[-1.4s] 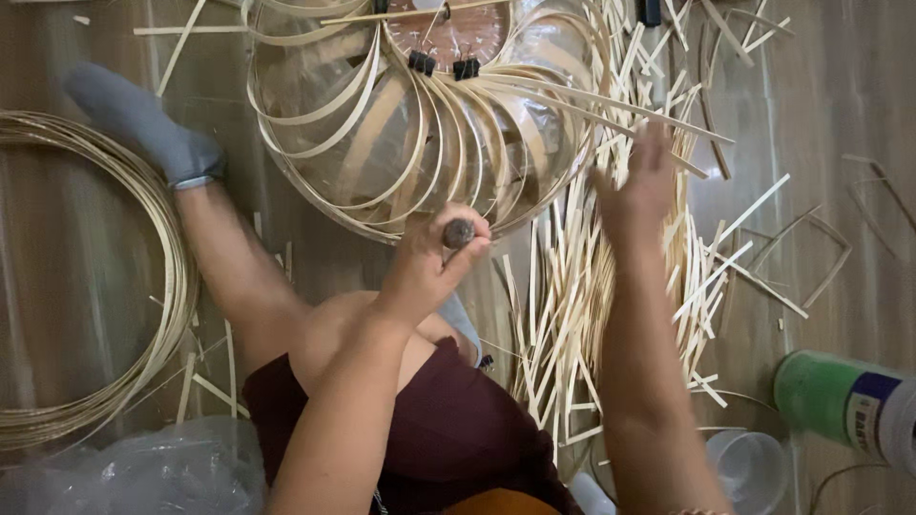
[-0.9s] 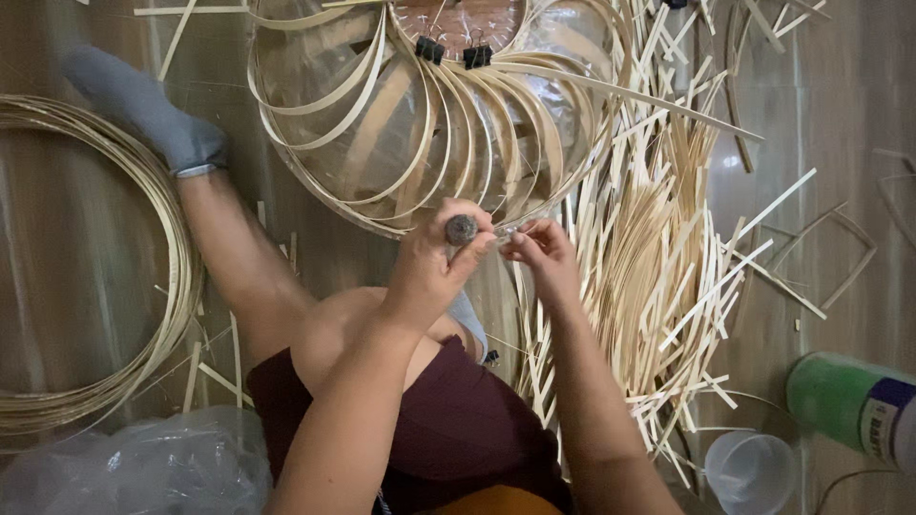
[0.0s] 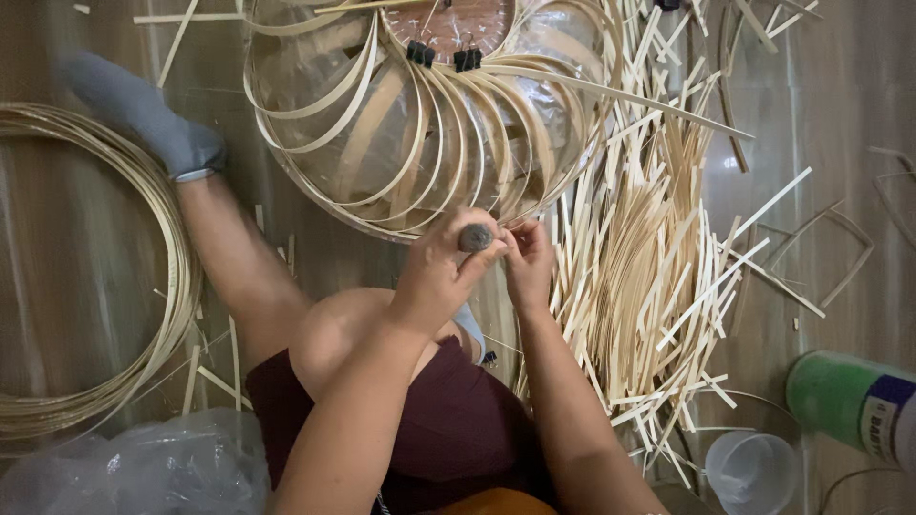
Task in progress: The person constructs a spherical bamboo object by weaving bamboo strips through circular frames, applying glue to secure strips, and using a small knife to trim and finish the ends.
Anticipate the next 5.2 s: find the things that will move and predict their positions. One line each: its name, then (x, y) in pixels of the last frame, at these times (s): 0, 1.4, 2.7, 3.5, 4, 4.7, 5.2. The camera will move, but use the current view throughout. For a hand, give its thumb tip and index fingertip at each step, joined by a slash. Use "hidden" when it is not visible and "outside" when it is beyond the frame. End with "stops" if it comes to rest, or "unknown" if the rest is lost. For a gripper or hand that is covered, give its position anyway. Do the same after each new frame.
round woven bamboo frame: (429, 74) (431, 59) (458, 61) (449, 61) stops
small knife: (475, 237) (606, 272) (514, 268) stops
thin bamboo strip: (623, 94) (623, 94) (623, 94) (565, 136) stops
left hand: (505, 248)/(488, 229) (490, 236)/(476, 189) (485, 231)/(489, 203) (480, 225)/(481, 199) stops
right hand: (504, 231)/(510, 228) (568, 265)/(568, 253) (573, 252)/(571, 236) (516, 268)/(506, 258) (506, 232)/(507, 223) (509, 232)/(502, 224) (499, 227)/(506, 221)

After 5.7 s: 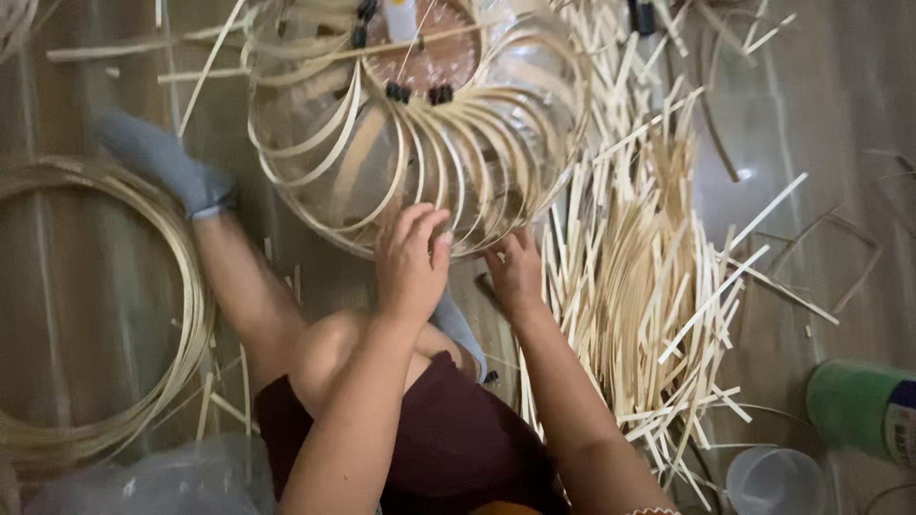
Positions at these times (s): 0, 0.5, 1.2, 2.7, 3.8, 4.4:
round woven bamboo frame: (418, 100) (426, 93) (449, 130) (445, 139) stops
thin bamboo strip: hidden hidden hidden hidden (524, 242) (487, 285)
left hand: (446, 237)/(443, 211) (442, 236)/(413, 191) (439, 209)/(370, 169) (464, 231)/(421, 184) (494, 263)/(500, 243) (456, 234)/(463, 226)
right hand: (487, 250)/(496, 246) (573, 171)/(581, 159) (564, 244)/(570, 230) (579, 316)/(586, 320) (532, 290)/(528, 275) (525, 296)/(515, 289)

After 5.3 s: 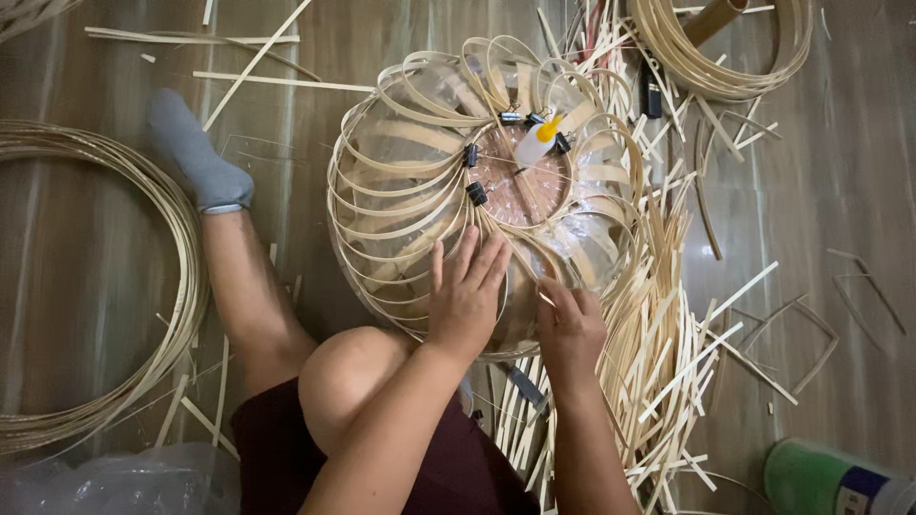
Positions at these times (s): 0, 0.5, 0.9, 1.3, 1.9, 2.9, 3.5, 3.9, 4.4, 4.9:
round woven bamboo frame: (484, 197) (475, 191) (470, 182) (460, 186) (449, 196) (464, 198) (461, 189) stops
thin bamboo strip: (547, 279) (541, 269) (540, 264) (534, 257) (545, 287) (551, 287) (548, 276) stops
left hand: (495, 279)/(506, 243) (508, 283)/(508, 238) (513, 282)/(508, 235) (515, 280)/(504, 232) (520, 279)/(508, 229) (512, 290)/(509, 238) (516, 285)/(509, 233) (521, 284)/(507, 229) stops
right hand: (546, 297)/(547, 280) (544, 291)/(540, 271) (544, 285)/(541, 266) (536, 276)/(537, 263) (582, 304)/(597, 280) (567, 284)/(565, 270) (556, 268)/(553, 252) stops

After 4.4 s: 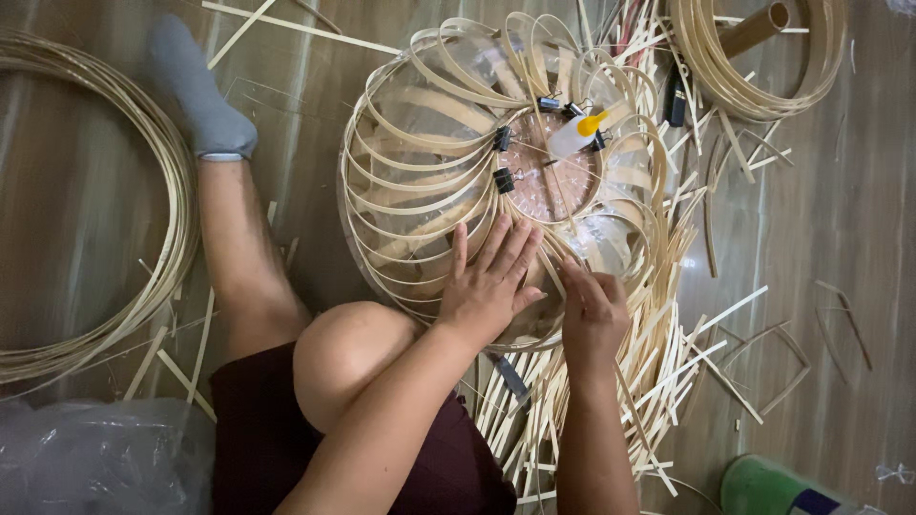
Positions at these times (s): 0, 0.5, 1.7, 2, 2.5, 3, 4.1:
glue bottle with yellow nozzle: (574, 134) (574, 134) (589, 283) (583, 281) (577, 270) (590, 272) (589, 266)
right hand: (572, 277)/(571, 262) (573, 275)/(576, 260) (581, 299)/(604, 277) (577, 291)/(596, 272) (571, 276)/(592, 259) (587, 279)/(604, 264) (589, 274)/(602, 264)

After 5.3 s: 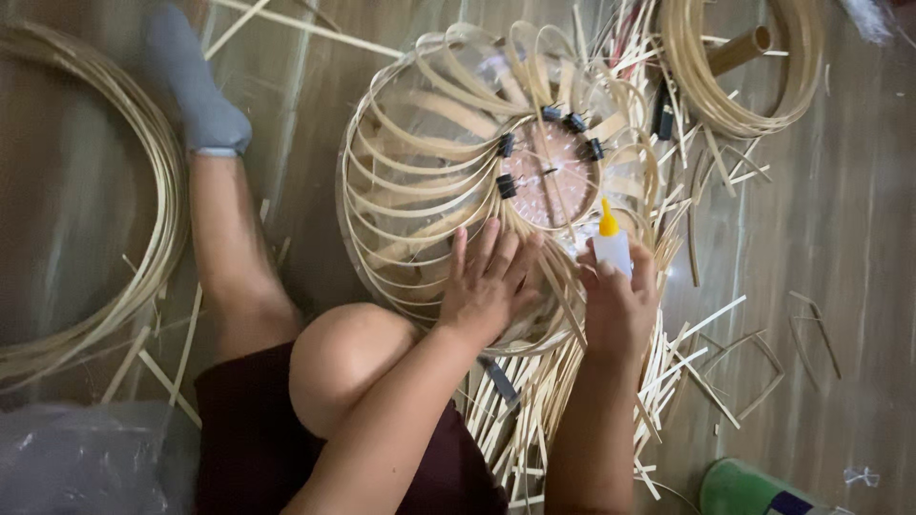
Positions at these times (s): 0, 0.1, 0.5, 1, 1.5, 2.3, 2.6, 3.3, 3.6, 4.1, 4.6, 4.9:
round woven bamboo frame: (497, 189) (499, 189) (511, 205) (518, 201) (523, 206) (511, 196) (512, 195) (509, 197) (509, 194) (515, 199) (545, 183) (560, 190)
glue bottle with yellow nozzle: (611, 246) (617, 227) (573, 162) (537, 159) (549, 153) stops
black binder clip: (593, 149) (593, 149) (593, 149) (593, 149) (598, 158) (527, 215) (523, 214) (526, 213) (541, 202) stops
thin bamboo strip: (568, 315) (566, 312) (581, 347) (600, 393) hidden hidden hidden hidden (581, 357) stops
thin bamboo strip: hidden hidden hidden (630, 397) hidden hidden hidden hidden (669, 266) stops
left hand: (535, 293)/(535, 235) (537, 294)/(534, 237) (536, 304)/(537, 245) (531, 296)/(526, 244) (531, 298)/(547, 246) (531, 290)/(528, 245) (534, 292)/(531, 242) (534, 291)/(531, 241) (533, 296)/(542, 242) (531, 297)/(538, 253) (532, 305)/(538, 256) (532, 293)/(527, 241)
right hand: (606, 264)/(615, 239) (607, 246)/(624, 211) (558, 176)/(581, 152) (530, 173)/(564, 146) (603, 172)/(632, 158) (542, 223)/(547, 213) (536, 220)/(541, 212) (527, 230)/(547, 202) (527, 347)/(531, 333) (467, 370)/(465, 360) (522, 342)/(524, 320) (500, 362)/(505, 352)

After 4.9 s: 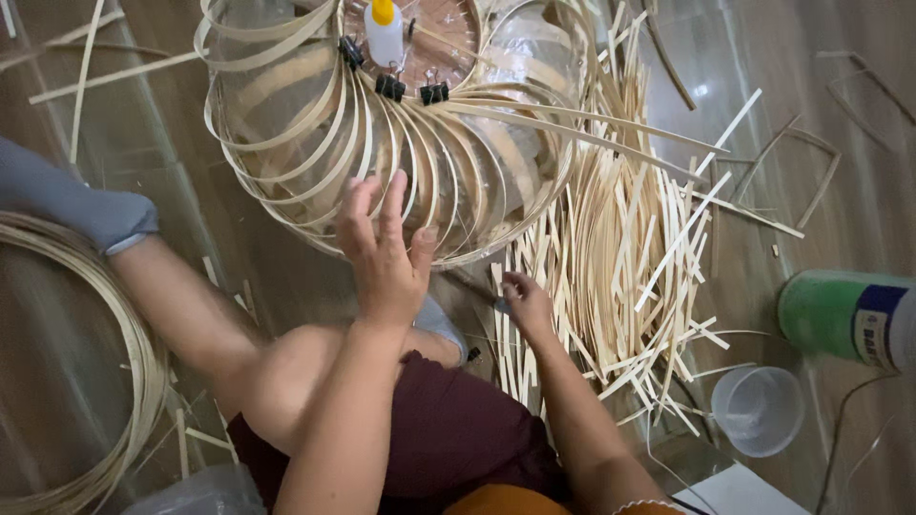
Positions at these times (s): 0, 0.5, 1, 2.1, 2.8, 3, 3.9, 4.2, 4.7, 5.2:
round woven bamboo frame: (394, 97) (392, 103) (388, 107) (383, 124) (385, 124) (396, 111) (396, 111) (404, 114) (407, 119) (388, 78)
thin bamboo strip: (572, 134) (560, 124) (540, 161) (506, 154) (506, 153) (507, 148) (517, 163) (517, 163) (517, 163) hidden
thin bamboo strip: (594, 119) (594, 119) (594, 119) (594, 119) (594, 119) (594, 119) (547, 152) (558, 149) (554, 147) hidden
left hand: (432, 230)/(398, 176) (424, 226)/(389, 179) (389, 218)/(354, 180) (373, 212)/(351, 182) (405, 209)/(388, 176) (403, 214)/(390, 181) (424, 222)/(408, 182) (431, 223)/(414, 182) (432, 221)/(414, 179) (436, 220)/(418, 173)
right hand: (509, 280)/(511, 268) (593, 194)/(627, 164) (596, 253)/(589, 222) (453, 261)/(460, 261) (449, 263)/(444, 252) (457, 259)/(459, 252) (514, 249)/(517, 246) (514, 237)/(520, 233) (500, 242)/(503, 235) (531, 221)/(528, 217)

